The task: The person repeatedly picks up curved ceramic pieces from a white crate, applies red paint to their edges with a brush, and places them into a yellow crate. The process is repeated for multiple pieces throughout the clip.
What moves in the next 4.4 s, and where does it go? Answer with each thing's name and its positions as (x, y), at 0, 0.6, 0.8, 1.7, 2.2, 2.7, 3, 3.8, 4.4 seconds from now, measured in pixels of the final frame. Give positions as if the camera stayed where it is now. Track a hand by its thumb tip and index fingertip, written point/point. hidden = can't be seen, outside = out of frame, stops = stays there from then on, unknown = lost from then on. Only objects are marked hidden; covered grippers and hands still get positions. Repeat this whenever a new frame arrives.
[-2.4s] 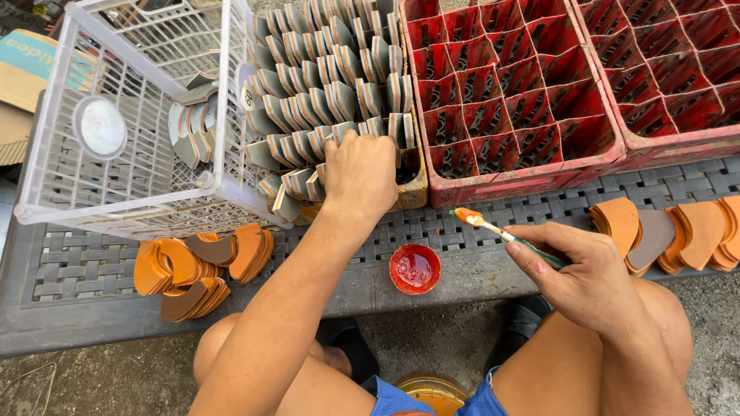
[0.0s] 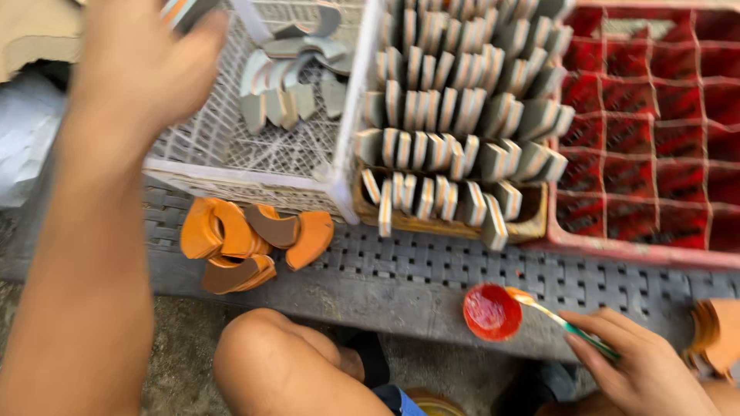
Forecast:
green and white toothbrush: (560, 321) (507, 347) (499, 329) (506, 374) (503, 414) (570, 322) (497, 340) (550, 318) (515, 326)
curved gray piece with orange-striped edge: hidden (400, 296) (395, 289) (404, 296) (406, 290) (471, 314) (465, 312) (462, 314) (446, 314)
right hand: (571, 345)/(565, 316) (541, 376)/(534, 366) (531, 374)/(521, 351) (520, 397)/(515, 377) outside (576, 348)/(577, 322) (529, 375)/(510, 337) (542, 345)/(554, 321) (520, 356)/(532, 329)

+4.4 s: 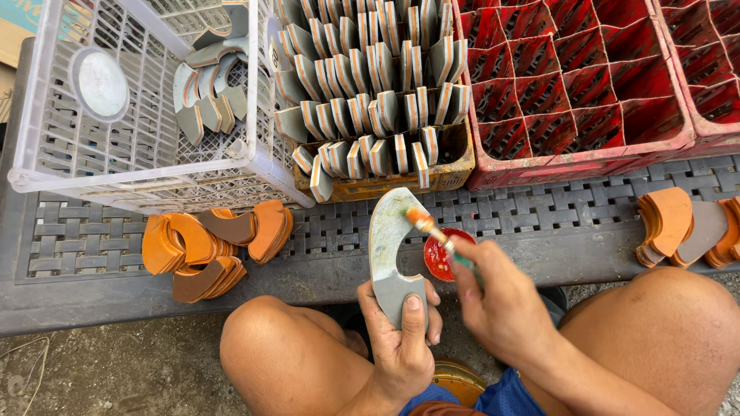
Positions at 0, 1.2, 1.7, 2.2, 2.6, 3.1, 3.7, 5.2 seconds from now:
green and white toothbrush: (446, 243) (454, 239) (458, 238) (452, 264) (463, 265) (440, 273) (524, 246) (528, 252)
curved gray piece with orange-striped edge: (386, 250) (403, 257) (385, 253) (409, 258) (412, 261) (408, 255) (430, 270) (458, 307)
left hand: (412, 299)/(404, 284) (423, 306)/(412, 289) (411, 301)/(402, 287) (420, 302)/(416, 286) (422, 303)/(418, 286) (421, 301)/(416, 285) (401, 308)/(397, 271) (402, 324)/(424, 300)
right hand: (458, 269)/(460, 240) (471, 259)/(472, 230) (471, 262)/(472, 236) (476, 281)/(460, 257) (489, 285)/(467, 258) (467, 287)/(457, 262) (534, 251)/(533, 228) (554, 273)/(544, 253)

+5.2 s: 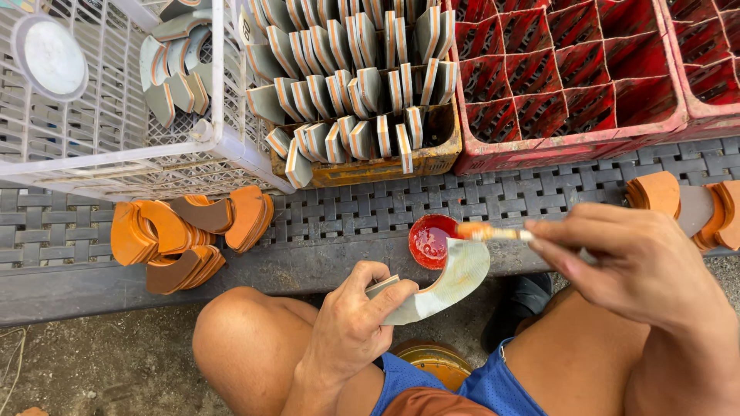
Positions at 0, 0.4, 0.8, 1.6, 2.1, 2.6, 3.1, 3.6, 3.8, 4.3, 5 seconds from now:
green and white toothbrush: (518, 235) (513, 266) (506, 245) (499, 242) (468, 266) (473, 289) (475, 273) (461, 277) (475, 276) (488, 265) (590, 160)
curved gray piece with orange-striped edge: (445, 291) (446, 293) (442, 290) (434, 268) (432, 253) (428, 257) (433, 257) (432, 256) (425, 252) (432, 265) (427, 161)
left hand: (388, 309)/(410, 284) (390, 306)/(412, 285) (388, 305)/(409, 280) (388, 296)/(399, 262) (388, 289)/(397, 256) (384, 287)/(395, 257) (385, 291)/(398, 257) (385, 288)/(395, 257) (386, 286)/(390, 258) (383, 291)/(396, 264) (423, 211)/(401, 206)
right hand: (544, 257)/(534, 236) (532, 268)/(519, 243) (533, 262)/(522, 236) (517, 262)/(511, 241) (495, 283)/(484, 260) (497, 299)/(481, 277) (500, 295)/(481, 268) (494, 297)/(477, 274) (492, 293)/(476, 273) (516, 265)/(508, 244) (594, 175)/(596, 154)

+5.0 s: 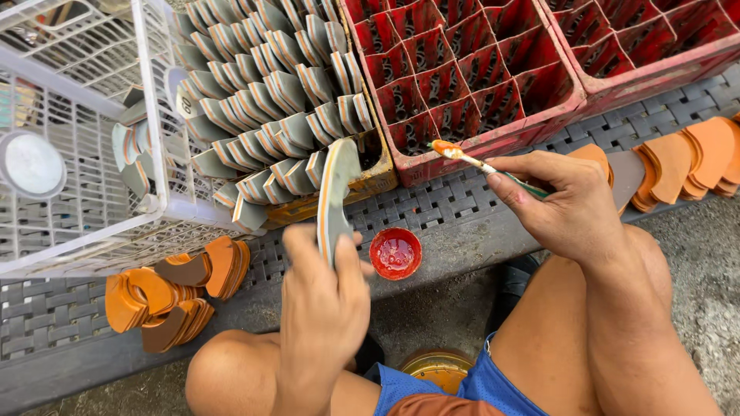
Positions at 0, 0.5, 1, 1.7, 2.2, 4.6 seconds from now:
green and white toothbrush: (488, 169) (489, 174) (488, 178) (476, 185) (483, 187) hidden
curved gray piece with orange-striped edge: (332, 202) (367, 143) (370, 136) (380, 151) (388, 162) (388, 162)
left hand: (346, 244)/(328, 243) (374, 147)/(351, 150) (368, 140)/(352, 135) (366, 144)/(367, 138) (335, 132)/(326, 63) (97, 137)/(114, 133)
right hand: (493, 181)/(492, 162) (494, 186)/(494, 167) (493, 193)/(493, 171) (482, 195)/(480, 176) (489, 197)/(486, 179) (510, 186)/(512, 176)

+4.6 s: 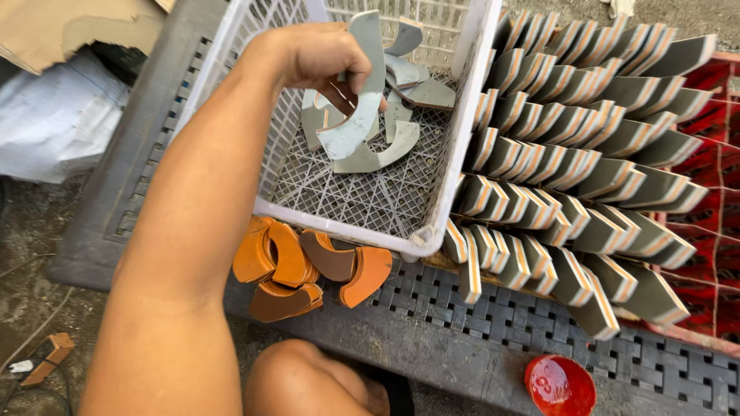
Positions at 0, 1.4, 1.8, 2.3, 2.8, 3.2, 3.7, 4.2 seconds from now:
curved gray piece with orange-striped edge: (367, 92) (494, 390) (501, 391) (499, 384) outside outside outside (542, 415)
left hand: (359, 86)/(370, 86) outside/(495, 404) outside/(502, 406) outside/(502, 402) outside outside outside outside
right hand: (713, 365)/(714, 351) outside outside outside outside outside outside outside

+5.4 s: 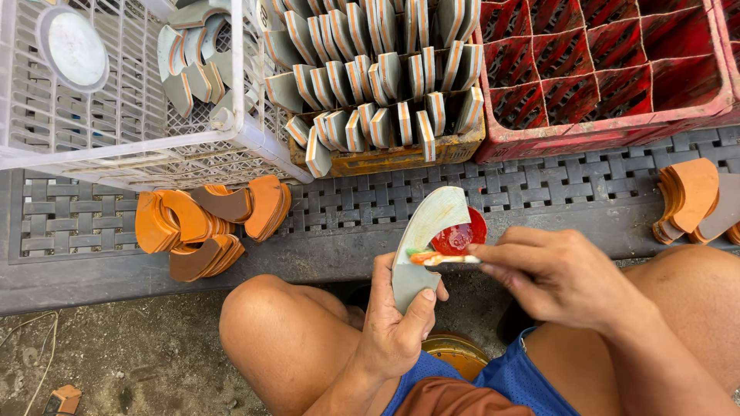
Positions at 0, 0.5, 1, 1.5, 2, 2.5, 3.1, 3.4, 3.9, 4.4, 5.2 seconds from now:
green and white toothbrush: (465, 259) (473, 250) (461, 258) (464, 219) (478, 209) (493, 208) (457, 264) (457, 258) (508, 227) (512, 232) (524, 255)
curved gray piece with orange-striped edge: (415, 245) (422, 245) (416, 242) (406, 240) (393, 237) (385, 237) (406, 242) (414, 241) (432, 252) (439, 256) (462, 290)
left hand: (429, 291)/(420, 261) (436, 292)/(427, 260) (432, 288)/(422, 260) (427, 286)/(414, 260) (419, 284)/(405, 261) (414, 284)/(398, 261) (422, 285)/(413, 260) (427, 286)/(416, 257) (411, 289)/(409, 256) (410, 286)/(412, 259) (415, 311)/(432, 282)
right hand: (494, 270)/(476, 248) (503, 271)/(479, 247) (495, 275)/(474, 249) (480, 242)/(477, 221) (481, 238)/(484, 214) (499, 232)/(503, 208) (498, 278)/(467, 252) (499, 269)/(474, 242) (532, 242)/(527, 220) (534, 253)/(526, 236) (553, 263)/(544, 246)

